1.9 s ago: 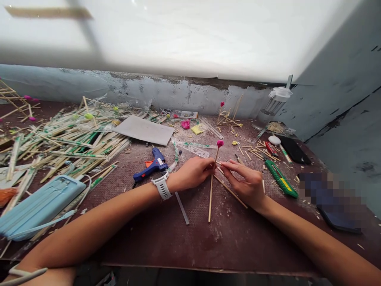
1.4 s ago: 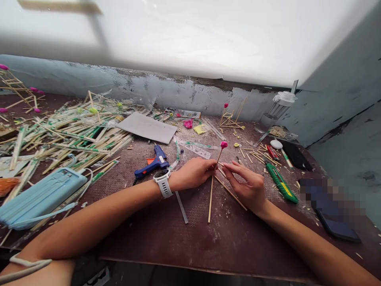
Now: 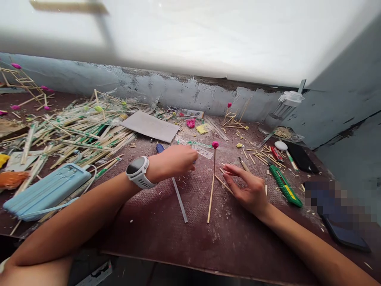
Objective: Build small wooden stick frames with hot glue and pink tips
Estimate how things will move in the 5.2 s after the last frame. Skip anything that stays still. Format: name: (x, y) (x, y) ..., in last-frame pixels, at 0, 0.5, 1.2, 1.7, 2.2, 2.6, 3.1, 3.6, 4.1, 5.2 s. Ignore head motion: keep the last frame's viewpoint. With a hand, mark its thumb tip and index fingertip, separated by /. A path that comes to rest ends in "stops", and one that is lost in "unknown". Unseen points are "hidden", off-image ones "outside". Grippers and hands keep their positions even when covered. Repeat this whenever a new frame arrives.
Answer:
blue hot glue gun: (160, 149) (160, 149) (159, 155) (185, 158) (196, 176) (192, 186) (191, 193) (192, 193) (193, 193) (196, 191)
wooden stick frame with pink tip: (214, 175) (215, 175) (219, 171) (217, 171) (222, 169) stops
short wooden stick: (224, 172) (219, 179) hidden hidden (246, 191) (239, 184) (232, 177) stops
left hand: (194, 168)/(191, 166) (158, 158)/(158, 162) (148, 164)/(151, 164) (174, 167)/(175, 164) (190, 182)/(192, 174) (193, 195)/(193, 187) (188, 201)/(190, 196) (189, 198)/(184, 198) (189, 196)/(183, 198) (190, 194)/(183, 200)
right hand: (226, 177)/(222, 167) (223, 182)/(219, 178) (225, 179)/(220, 176) (235, 169)/(232, 165) (244, 194)/(242, 184) (243, 179)/(238, 172) (239, 185)/(232, 176) (235, 186)/(230, 179) stops

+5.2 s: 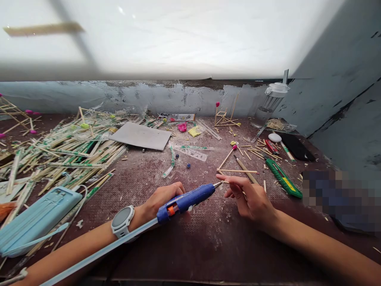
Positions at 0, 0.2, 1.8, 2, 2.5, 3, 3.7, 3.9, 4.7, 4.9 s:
blue hot glue gun: (186, 202) (186, 202) (144, 161) (140, 167) (124, 169) stops
wooden stick frame with pink tip: (218, 169) (218, 169) (218, 169) (218, 169) (218, 169) (218, 169) (211, 166) (204, 175) (201, 179) (200, 179)
short wooden stick: (225, 181) (225, 181) (273, 164) (271, 166) (277, 166) (286, 158) (267, 154) (241, 158) (223, 171) (224, 169)
left hand: (184, 203)/(179, 210) (184, 203)/(180, 209) (132, 170)/(136, 164) (141, 176)/(134, 166) (165, 158)/(151, 156) (229, 160)/(223, 161) (217, 153)/(212, 158) (207, 161)/(205, 161) (206, 165)/(205, 161) (203, 161)/(201, 160)
right hand: (231, 188)/(222, 179) (231, 188)/(222, 179) (266, 169)/(271, 167) (263, 171)/(268, 168) (270, 171)/(270, 169) (281, 164)/(278, 161) (265, 162)/(263, 159) (246, 165)/(243, 164) (230, 176)/(228, 177) (230, 175)/(228, 174)

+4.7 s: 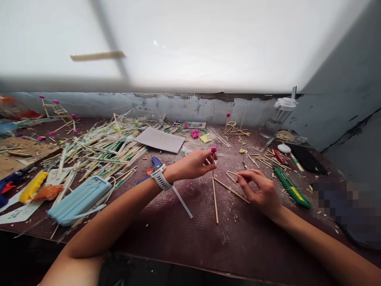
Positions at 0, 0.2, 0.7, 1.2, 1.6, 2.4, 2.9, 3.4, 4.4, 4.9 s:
wooden stick frame with pink tip: (213, 177) (212, 177) (208, 175) stops
short wooden stick: (233, 173) (233, 171) (233, 165) (224, 164) (219, 166) (216, 167) stops
left hand: (217, 167)/(217, 163) (215, 162)/(213, 162) (214, 161)/(208, 163) (212, 159)/(206, 164) stops
right hand: (239, 177)/(237, 178) (239, 177)/(237, 176) (237, 170)/(235, 169) (229, 169)/(226, 168) (225, 170)/(222, 169) (223, 172)/(219, 169) stops

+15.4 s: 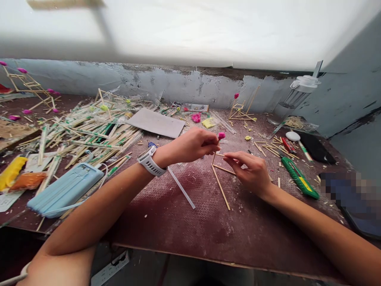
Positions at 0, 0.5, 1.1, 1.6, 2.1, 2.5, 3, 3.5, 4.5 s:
left hand: (220, 149)/(212, 155) (220, 149)/(213, 154) (219, 148)/(213, 154) (219, 149)/(214, 154) (219, 149)/(213, 154) (219, 148)/(213, 154) (220, 148)/(215, 153) (220, 149)/(216, 152) (201, 148)/(205, 149)

